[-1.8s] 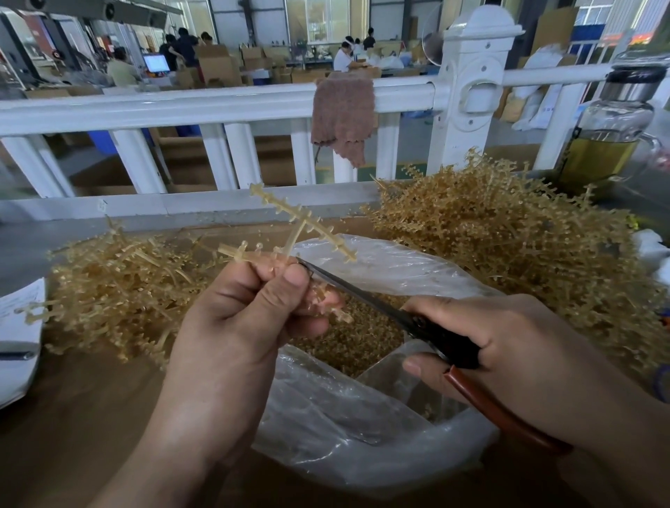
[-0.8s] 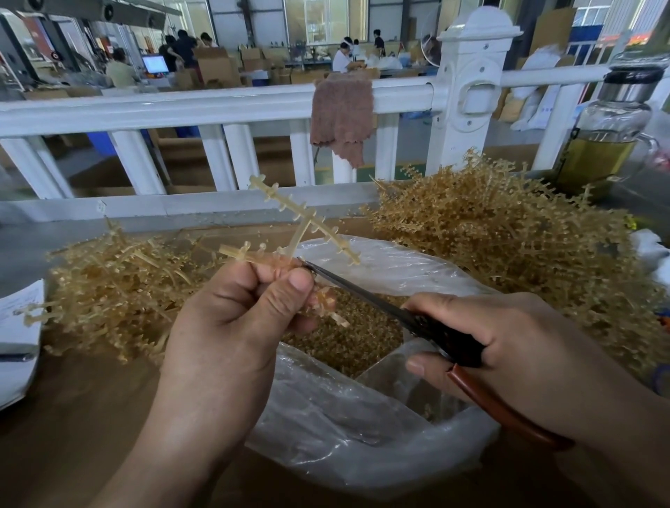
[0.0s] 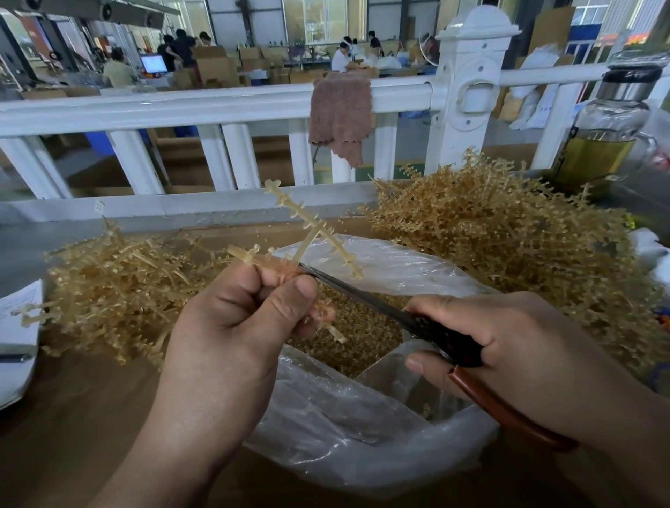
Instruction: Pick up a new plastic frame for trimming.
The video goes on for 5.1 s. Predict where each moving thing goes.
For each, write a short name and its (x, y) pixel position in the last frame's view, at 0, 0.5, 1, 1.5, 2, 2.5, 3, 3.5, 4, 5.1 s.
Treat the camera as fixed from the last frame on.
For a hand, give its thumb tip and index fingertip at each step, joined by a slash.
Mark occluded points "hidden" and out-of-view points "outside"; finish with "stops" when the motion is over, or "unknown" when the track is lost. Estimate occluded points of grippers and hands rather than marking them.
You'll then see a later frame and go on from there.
red-handled scissors: (433, 332) (430, 335) (431, 330) (420, 335) stops
amber branched plastic frame: (297, 255) (292, 254) (294, 260) (293, 248) (300, 253) (300, 252) (304, 258) (309, 261) (308, 262) (321, 276)
left hand: (302, 278)/(308, 292) (299, 277)/(308, 292) (275, 269)/(291, 285) (286, 276)/(288, 282) (301, 281)/(290, 276) (290, 275)/(284, 267) (305, 282)/(295, 280) (303, 284)/(297, 294) (297, 280)/(288, 295) (300, 273)/(304, 297)
right hand: (413, 362)/(392, 320) (412, 359)/(389, 324) (403, 361)/(396, 329) (394, 372)/(382, 328) (396, 371)/(387, 325) (403, 369)/(387, 316) (399, 364)/(386, 325) (405, 356)/(397, 331) (410, 352)/(398, 332) (398, 365)/(394, 336)

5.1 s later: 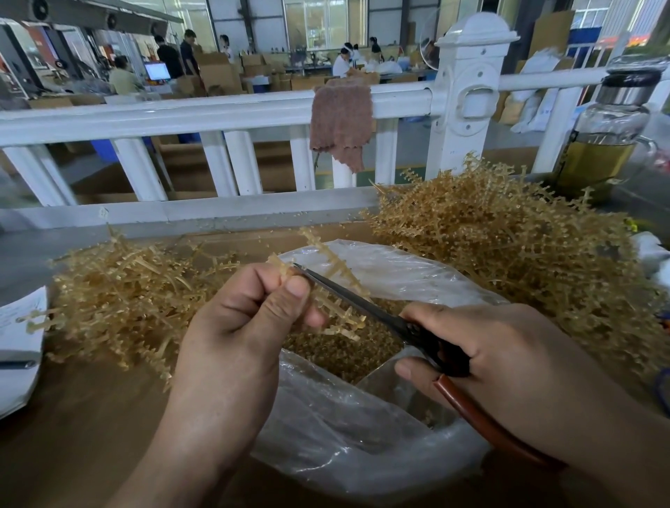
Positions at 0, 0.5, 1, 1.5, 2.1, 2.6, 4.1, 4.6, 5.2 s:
red-handled scissors: (423, 339) (420, 341) (420, 339) (419, 342) (436, 314) (471, 290) (412, 340) (411, 343) (410, 345)
amber branched plastic frame: (322, 283) (319, 286) (328, 283) (329, 286) (325, 283) (380, 295) (255, 248) (245, 242) (255, 243)
left hand: (301, 279)/(305, 304) (296, 279)/(302, 308) (298, 282)/(309, 311) (299, 285)/(311, 314) (295, 279)/(311, 306) (304, 283)/(347, 269) (253, 263)/(254, 273) (243, 258)/(241, 271) (248, 262)/(252, 270)
right hand: (399, 371)/(395, 341) (402, 361)/(391, 338) (395, 375)/(386, 328) (398, 366)/(386, 334) (399, 339)/(384, 301) (418, 313)/(421, 264) (388, 389)/(373, 309) (390, 399)/(374, 311) (387, 392)/(374, 317)

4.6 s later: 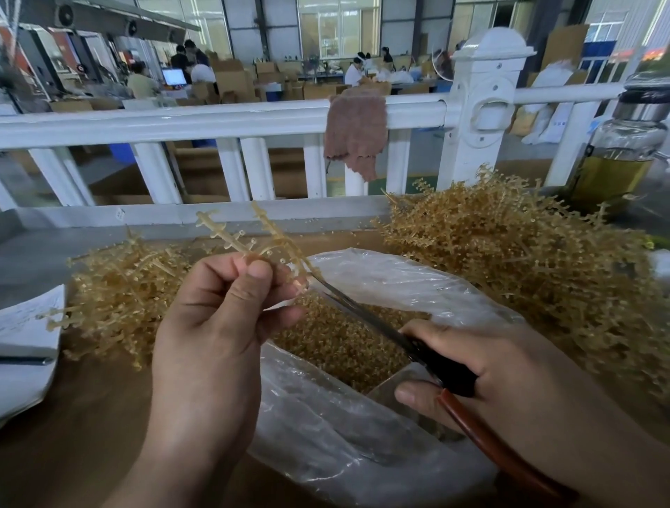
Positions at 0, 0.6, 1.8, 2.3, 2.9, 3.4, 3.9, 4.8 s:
amber branched plastic frame: (264, 250) (274, 252) (282, 254) stops
left hand: (261, 265)/(260, 278) (266, 270)/(270, 278) (272, 271)/(277, 280) stops
right hand: (406, 413)/(389, 322) (403, 406)/(389, 329) (408, 393)/(408, 338) (410, 394)/(405, 340) (412, 399)/(405, 347) (414, 388)/(408, 342) (413, 388)/(407, 345) (408, 395)/(403, 345)

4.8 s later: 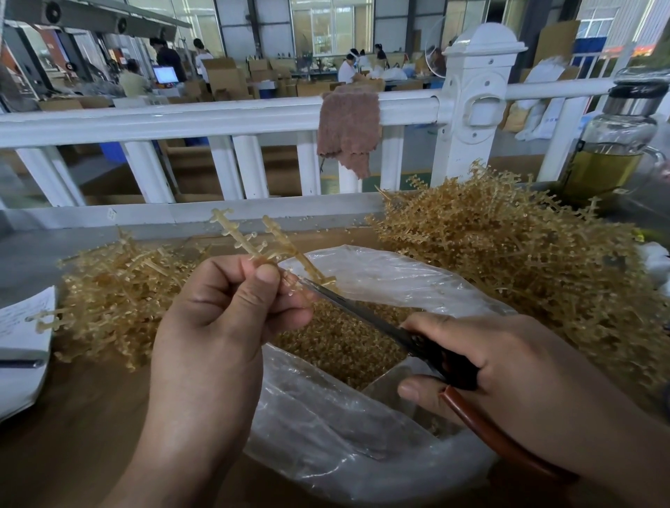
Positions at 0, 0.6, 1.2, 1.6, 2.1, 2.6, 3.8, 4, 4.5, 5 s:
amber branched plastic frame: (275, 255) (284, 256) (283, 255) (288, 257) (292, 258) (295, 261) (287, 262) (297, 261) (279, 260) (277, 257)
left hand: (264, 271)/(272, 279) (273, 270)/(281, 279) (273, 272)/(281, 280) (279, 277)/(283, 283) (284, 280)/(288, 285) (286, 278)/(295, 288) (288, 280)/(291, 291) (309, 301)/(293, 295) (289, 281)/(276, 286) (293, 278)/(278, 286)
right hand: (403, 390)/(398, 341) (409, 385)/(409, 334) (410, 380)/(405, 348) (403, 389)/(400, 327) (405, 391)/(401, 337) (405, 394)/(404, 325) (400, 398)/(401, 322) (400, 401)/(398, 334) (397, 412)/(388, 350) (402, 398)/(393, 339)

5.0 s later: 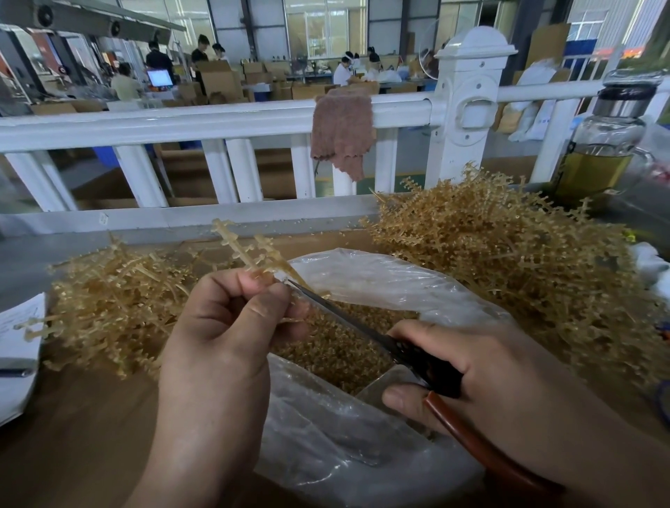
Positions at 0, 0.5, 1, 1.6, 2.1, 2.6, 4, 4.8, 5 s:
amber branched plastic frame: (267, 262) (274, 258) (277, 260) (285, 267) (285, 269) (285, 271) (296, 271) (297, 290) (292, 294)
left hand: (283, 283)/(268, 292) (287, 292)/(279, 294) (289, 297)/(279, 295) (293, 296)/(288, 299) (310, 295)/(289, 298) (288, 294)/(287, 302) (280, 285)/(292, 294) (297, 322)/(283, 313) (293, 321)/(277, 320)
right hand: (392, 404)/(385, 344) (391, 401)/(388, 343) (389, 414)/(386, 358) (389, 397)/(392, 323) (396, 394)/(385, 327) (396, 396)/(392, 335) (395, 387)/(384, 335) (402, 406)/(374, 336) (403, 406)/(384, 353)

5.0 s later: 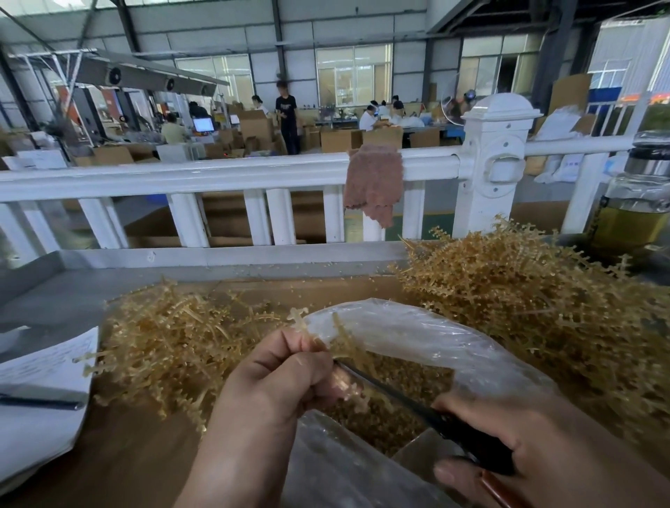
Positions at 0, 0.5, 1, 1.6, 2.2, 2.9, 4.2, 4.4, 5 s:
amber branched plastic frame: (333, 351) (333, 333) (336, 336) (334, 334) (338, 337) (336, 350) (351, 352) (354, 352) (357, 357)
left hand: (334, 379)/(318, 376) (341, 351)/(316, 359) (353, 359)/(319, 366) (335, 355)/(321, 364) (334, 354)/(321, 369) (332, 335)/(333, 360) (332, 344)/(331, 353) (337, 345)/(336, 357) (341, 350)/(342, 358)
right hand: (443, 478)/(420, 416) (441, 499)/(407, 412) (444, 478)/(426, 375) (434, 470)/(424, 379) (443, 457)/(432, 406) (435, 466)/(423, 403) (440, 468)/(428, 404) (440, 469)/(429, 409) (446, 465)/(422, 403)

